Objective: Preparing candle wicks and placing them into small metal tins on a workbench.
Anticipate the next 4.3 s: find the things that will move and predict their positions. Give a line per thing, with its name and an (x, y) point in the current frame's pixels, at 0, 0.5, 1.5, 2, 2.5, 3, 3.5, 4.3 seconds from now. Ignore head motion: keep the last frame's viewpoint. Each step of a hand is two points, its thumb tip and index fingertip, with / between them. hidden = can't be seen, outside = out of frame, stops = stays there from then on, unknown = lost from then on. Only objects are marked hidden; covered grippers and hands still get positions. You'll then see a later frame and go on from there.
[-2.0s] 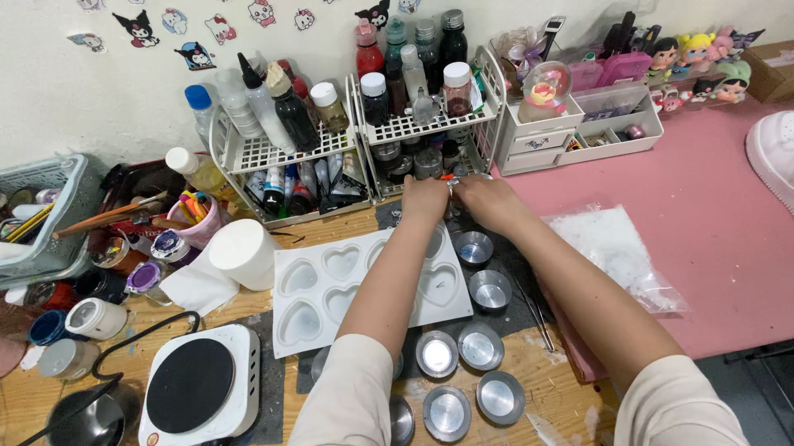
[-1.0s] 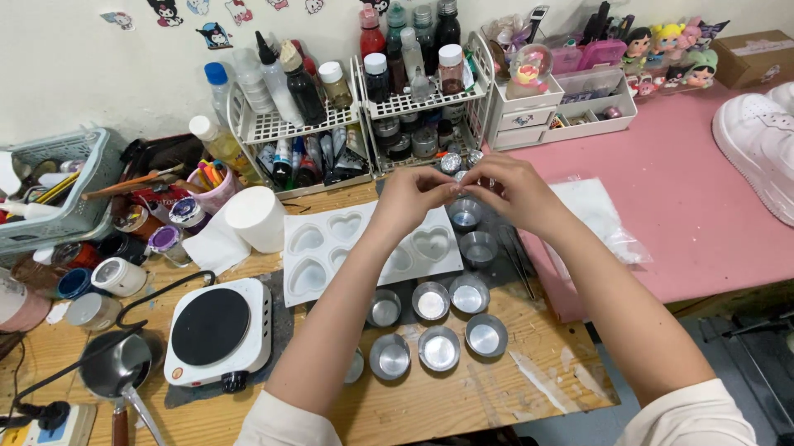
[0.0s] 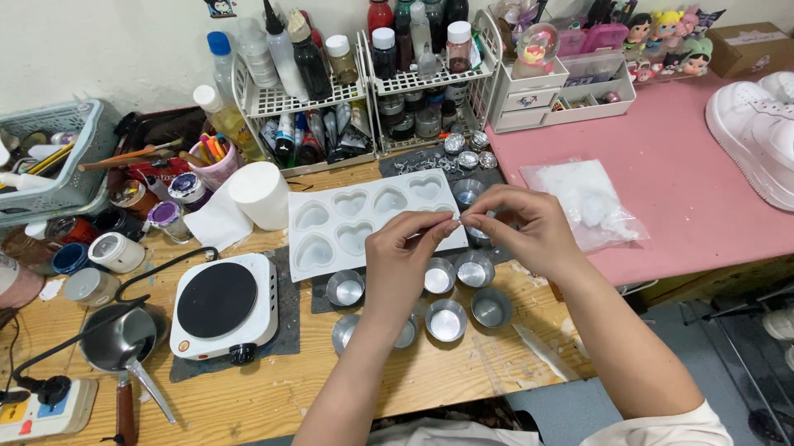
short candle wick with metal tab: (458, 218) (480, 180) (469, 188) (469, 204) stops
short candle wick with metal tab: hidden hidden hidden hidden hidden (449, 143) (453, 164) (459, 282)
left hand: (450, 227)/(451, 215) (399, 256)/(397, 246) (385, 262)/(384, 252) (394, 204)/(397, 196) (419, 182)/(424, 178) (419, 184)/(422, 183) (447, 160)/(455, 175) (450, 296)/(451, 275)
right hand: (473, 222)/(471, 216) (485, 182)/(488, 175) (471, 192)/(473, 184) (449, 164)/(448, 157) (438, 168)/(441, 162) (451, 147)/(457, 146) (464, 162)/(462, 164) (479, 286)/(477, 279)

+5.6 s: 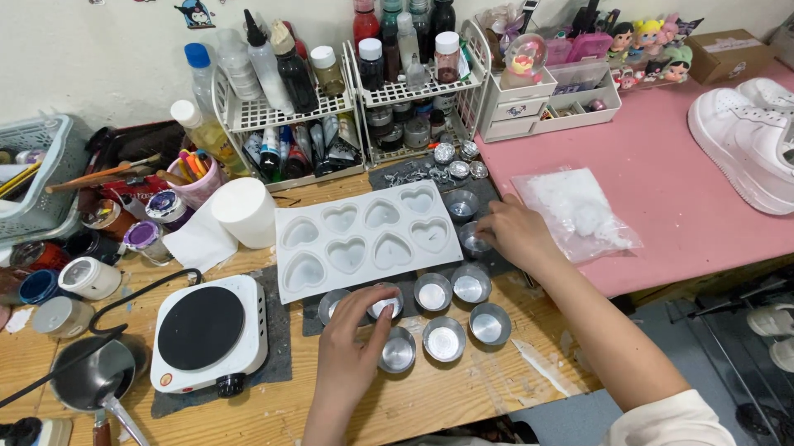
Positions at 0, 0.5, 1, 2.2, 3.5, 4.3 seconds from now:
short candle wick with metal tab: hidden hidden hidden (456, 275) (472, 286) (461, 285)
left hand: (390, 312)/(392, 292) (382, 311)/(382, 290) (411, 198)/(414, 185) (447, 289)/(447, 275) (414, 367)/(403, 341) (398, 373)/(393, 351)
right hand: (481, 239)/(482, 233) (487, 227)/(487, 220) (450, 180)/(445, 170) (467, 272)/(468, 272) (482, 288)/(485, 281) (469, 288)/(471, 282)

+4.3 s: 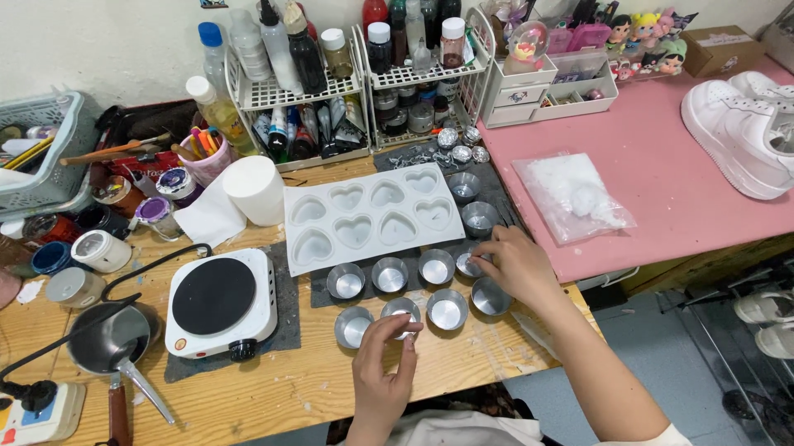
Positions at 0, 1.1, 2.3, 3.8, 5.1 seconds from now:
short candle wick with metal tab: hidden hidden (453, 150) (469, 303) (480, 345)
left hand: (410, 340)/(406, 318) (423, 210)/(415, 201) (441, 171)/(429, 150) (463, 318)/(465, 304) (486, 363)/(482, 349)
right hand: (476, 264)/(478, 257) (467, 168)/(465, 158) (455, 152)/(457, 145) (483, 307)/(476, 293) (494, 357)/(491, 344)

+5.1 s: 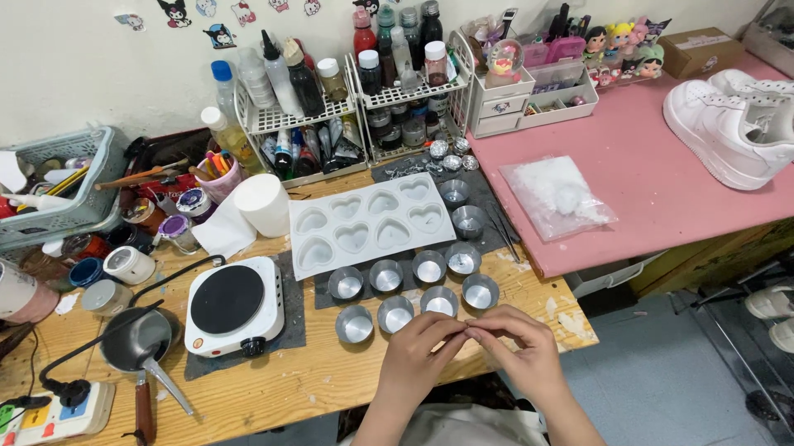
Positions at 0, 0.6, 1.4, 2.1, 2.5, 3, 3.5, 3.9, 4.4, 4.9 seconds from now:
short candle wick with metal tab: (465, 327) (446, 325) (430, 272) (426, 280) stops
short candle wick with metal tab: hidden hidden hidden hidden hidden hidden hidden hidden (424, 152) (430, 238)
left hand: (466, 338)/(462, 325) (443, 332)/(437, 317) (378, 292)/(377, 282) (375, 283)/(372, 272) (409, 205)/(399, 196) (411, 186)/(412, 179) (418, 191)/(416, 184) (421, 189)/(416, 186) (420, 155)/(417, 144) (415, 257)/(431, 230)
right hand: (477, 335)/(473, 323) (456, 328)/(451, 321) (431, 272)/(431, 268) (444, 248)/(443, 240) (451, 170)/(446, 162) (440, 180)/(442, 173) (435, 172)/(433, 168) (430, 174)/(431, 168) (430, 158)/(428, 157) (444, 244)/(439, 232)

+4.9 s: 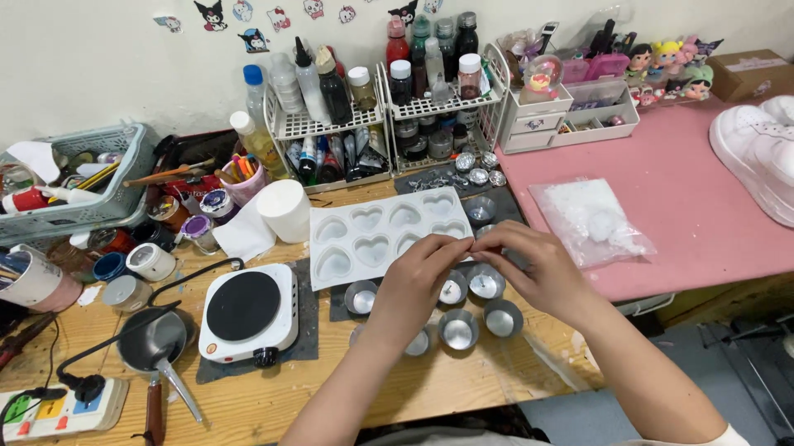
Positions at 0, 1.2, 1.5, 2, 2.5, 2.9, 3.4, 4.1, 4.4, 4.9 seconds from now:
short candle wick with metal tab: (470, 251) (488, 371) (489, 381) (519, 321) (501, 322) stops
left hand: (452, 270)/(471, 243) (482, 375)/(485, 362) (483, 380)/(486, 375) (432, 351)/(433, 326) (409, 353)/(409, 335) (401, 353)/(402, 336) (428, 247)/(419, 235) (429, 200)/(430, 194) (427, 201)/(428, 196) (434, 193)/(430, 192)
right hand: (482, 258)/(477, 246) (497, 379)/(501, 369) (496, 384)/(502, 374) (533, 330)/(531, 320) (506, 326)/(508, 319) (509, 329)/(509, 321) (504, 219)/(505, 211) (448, 188)/(450, 181) (441, 181)/(445, 174) (433, 174)/(434, 167)

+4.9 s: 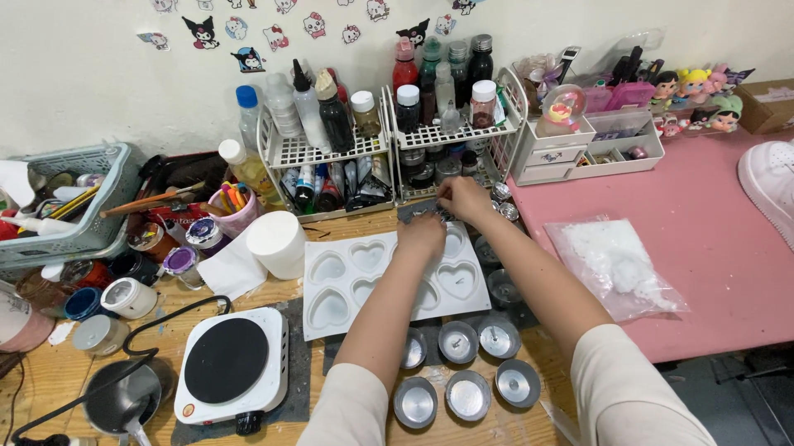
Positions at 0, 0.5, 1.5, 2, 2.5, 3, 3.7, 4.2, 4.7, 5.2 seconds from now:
short candle wick with metal tab: (440, 204) (462, 280) (460, 437) (463, 442) (462, 435) (461, 433) (461, 439) (442, 444) (448, 436) (455, 438)
left hand: (440, 226)/(436, 223) (456, 263)/(462, 257) outside/(449, 433) outside/(451, 442) outside/(450, 430) (454, 441)/(451, 432) outside/(455, 440) (429, 438)/(441, 423) (440, 438)/(443, 414) outside/(454, 430)
right hand: (440, 203)/(441, 196) (478, 284)/(470, 276) (477, 445)/(491, 413) (482, 442)/(493, 422) (479, 444)/(491, 427) outside/(483, 438) outside/(468, 430) outside/(457, 433) outside/(459, 441) (471, 440)/(464, 433)

